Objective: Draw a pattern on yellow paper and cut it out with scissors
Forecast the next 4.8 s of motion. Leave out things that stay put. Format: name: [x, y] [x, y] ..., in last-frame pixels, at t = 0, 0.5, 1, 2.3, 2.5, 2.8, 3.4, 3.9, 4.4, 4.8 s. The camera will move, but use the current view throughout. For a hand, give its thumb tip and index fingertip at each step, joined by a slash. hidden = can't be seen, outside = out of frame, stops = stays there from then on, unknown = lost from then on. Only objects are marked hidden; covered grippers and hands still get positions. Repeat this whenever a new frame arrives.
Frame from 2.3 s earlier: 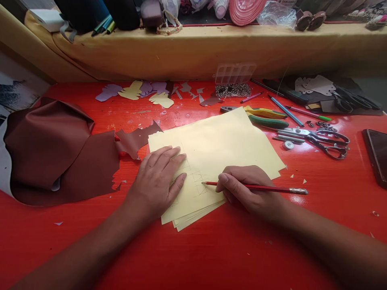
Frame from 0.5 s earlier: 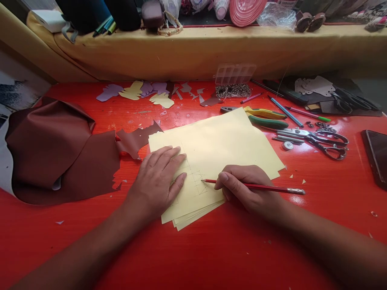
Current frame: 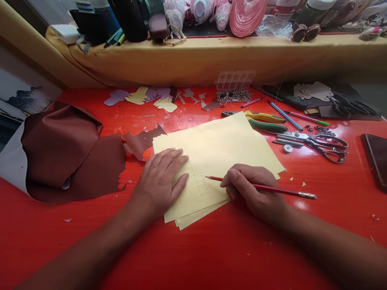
red pencil: [260, 186] [260, 198] [258, 190] [256, 188] [256, 189] [256, 189] [260, 190] [254, 190] stops
right hand: [226, 169]/[224, 191] [224, 179]/[224, 202] [223, 173]/[224, 198] [221, 174]/[224, 198] [221, 173]/[224, 198] [221, 173]/[224, 197] [224, 172]/[225, 196] [220, 173]/[220, 195] stops

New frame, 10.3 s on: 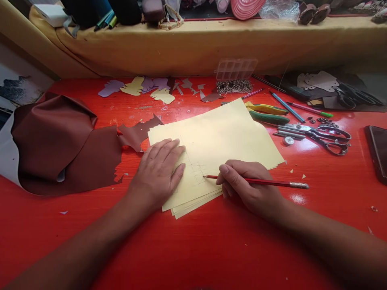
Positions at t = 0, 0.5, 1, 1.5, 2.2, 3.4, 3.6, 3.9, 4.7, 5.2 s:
yellow paper sheet with pencil sketch: [210, 150] [210, 150] [210, 150] [210, 150] [210, 150] [210, 150] [210, 150] [210, 150] [210, 150] [213, 166]
stack of yellow paper: [214, 155] [214, 155] [214, 155] [214, 155] [214, 155] [214, 155] [214, 155] [214, 155] [214, 155] [216, 171]
left hand: [182, 162]/[184, 149] [182, 162]/[185, 149] [182, 163]/[187, 149] [182, 163]/[185, 149] [182, 163]/[185, 149] [182, 163]/[184, 148] [182, 163]/[184, 148] [182, 163]/[184, 149] [181, 163]/[185, 149] [185, 172]/[187, 158]
right hand: [220, 165]/[221, 188] [219, 165]/[219, 187] [218, 166]/[218, 187] [220, 165]/[219, 186] [218, 167]/[218, 188] [217, 167]/[217, 188] [219, 167]/[217, 187] [221, 164]/[220, 187] [221, 166]/[222, 190] [229, 158]/[226, 183]

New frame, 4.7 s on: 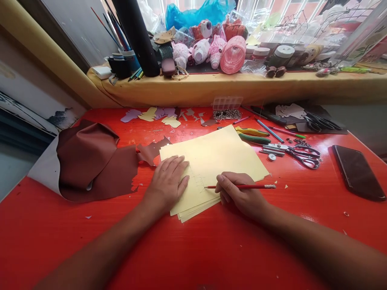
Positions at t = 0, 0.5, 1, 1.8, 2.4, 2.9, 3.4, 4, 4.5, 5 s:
red pencil: [240, 187] [244, 183] [250, 184] [243, 186] [261, 196] [271, 174] [268, 161] [263, 159] [252, 160] [245, 160]
yellow paper sheet with pencil sketch: [207, 167] [211, 174] [219, 179] [218, 178] [181, 133] [190, 180] [196, 184] [188, 182] [187, 194] [186, 189]
stack of yellow paper: [210, 171] [212, 179] [219, 173] stops
left hand: [186, 175]/[189, 164] [189, 182]/[191, 171] [189, 159]/[186, 147] [191, 150]/[186, 152] [150, 143]/[148, 140] [184, 206]/[179, 201] unknown
right hand: [216, 174]/[219, 194] [222, 168]/[221, 189] [228, 168]/[225, 189] [223, 172]/[221, 191] [239, 178]/[231, 198] [255, 154]/[240, 173] [257, 141]/[243, 160] [251, 140]/[239, 159] [235, 146]/[230, 162] [226, 148]/[223, 161]

